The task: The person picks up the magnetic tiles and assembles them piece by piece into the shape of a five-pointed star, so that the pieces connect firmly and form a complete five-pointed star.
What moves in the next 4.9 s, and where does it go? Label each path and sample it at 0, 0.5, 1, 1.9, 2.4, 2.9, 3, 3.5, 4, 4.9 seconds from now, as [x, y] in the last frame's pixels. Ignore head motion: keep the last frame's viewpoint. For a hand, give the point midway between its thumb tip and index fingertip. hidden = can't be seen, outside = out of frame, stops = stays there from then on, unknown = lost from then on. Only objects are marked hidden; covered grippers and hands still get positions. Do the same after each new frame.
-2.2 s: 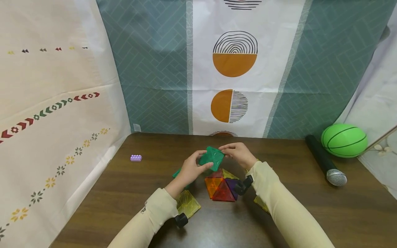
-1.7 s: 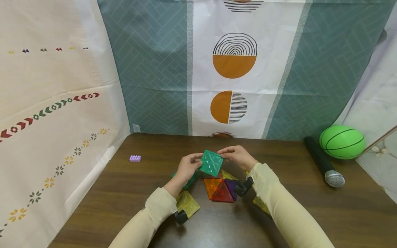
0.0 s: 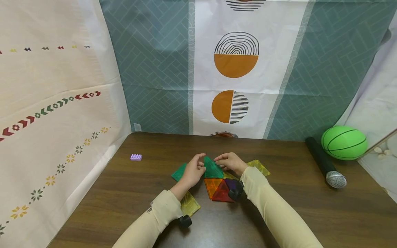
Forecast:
yellow magnetic tile pair: [260, 167] [260, 167] [260, 167] [260, 167] [262, 169] [262, 169] [262, 168] [256, 161] [248, 160] [236, 169]
left hand: [204, 162] [204, 157] [217, 147] [248, 162] [254, 173] [254, 171] [254, 170] [249, 161] [240, 160] [232, 168]
right hand: [214, 162] [215, 161] [226, 152] [257, 161] [263, 169] [262, 168] [262, 167] [259, 157] [250, 158] [239, 170]

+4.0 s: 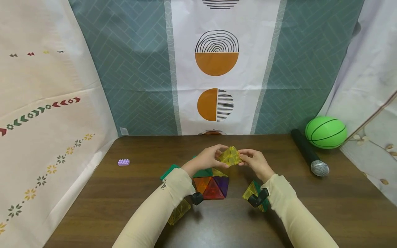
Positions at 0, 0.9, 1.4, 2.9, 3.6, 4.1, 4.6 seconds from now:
yellow magnetic tile pair: [231, 156] [222, 166] stops
left hand: [227, 157] [220, 166] [221, 162] [254, 194] [260, 201] [261, 200] [259, 193]
right hand: [237, 154] [227, 167] [230, 165] [254, 179] [265, 194] [265, 194] [264, 187]

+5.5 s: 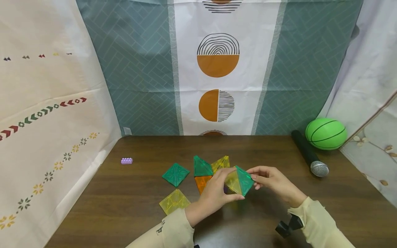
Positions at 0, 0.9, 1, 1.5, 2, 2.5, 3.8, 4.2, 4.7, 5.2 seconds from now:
yellow and green magnetic tile pair: [239, 181] [232, 184] [232, 184] [231, 185] [230, 184] [228, 186] [231, 183] [227, 182] stops
left hand: [239, 183] [221, 177] [219, 177] [219, 182] [222, 187] [222, 186] [224, 184] [219, 182] [201, 185] [181, 196]
right hand: [248, 176] [239, 177] [239, 177] [237, 176] [234, 175] [229, 177] [229, 174] [233, 169] [227, 170] [207, 186]

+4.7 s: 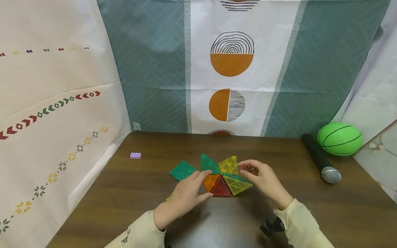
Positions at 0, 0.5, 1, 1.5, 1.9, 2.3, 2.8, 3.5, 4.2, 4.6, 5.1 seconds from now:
yellow magnetic tile pair: [184, 200] [184, 200] [184, 200] [183, 201] [184, 202] [186, 202] [191, 195] [209, 191] [218, 191] stops
left hand: [210, 184] [189, 194] [180, 203] [180, 205] [182, 205] [183, 206] [188, 202] [207, 196] [216, 194] [218, 195] [219, 196]
right hand: [237, 170] [216, 186] [199, 197] [192, 205] [193, 205] [196, 200] [201, 193] [220, 190] [228, 193] [227, 194] [228, 197]

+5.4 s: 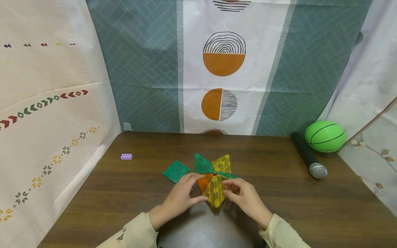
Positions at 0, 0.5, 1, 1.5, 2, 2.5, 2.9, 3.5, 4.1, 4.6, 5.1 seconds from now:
green magnetic tile pair: [176, 172] [176, 172] [176, 172] [175, 172] [175, 172] [174, 167] [179, 162] [186, 167] [192, 175] [195, 179] [197, 180]
left hand: [204, 188] [183, 172] [174, 169] [175, 173] [175, 173] [173, 168] [168, 159] [176, 169] [181, 181] [185, 184] [188, 187]
right hand: [220, 189] [199, 170] [184, 163] [179, 166] [177, 168] [178, 159] [182, 153] [187, 154] [188, 164] [190, 168] [189, 170]

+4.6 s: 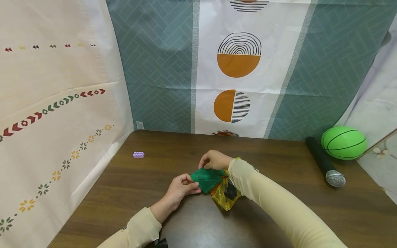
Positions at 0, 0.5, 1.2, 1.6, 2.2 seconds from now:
left hand: [195, 185] [199, 188] [199, 188] [198, 187] [193, 172]

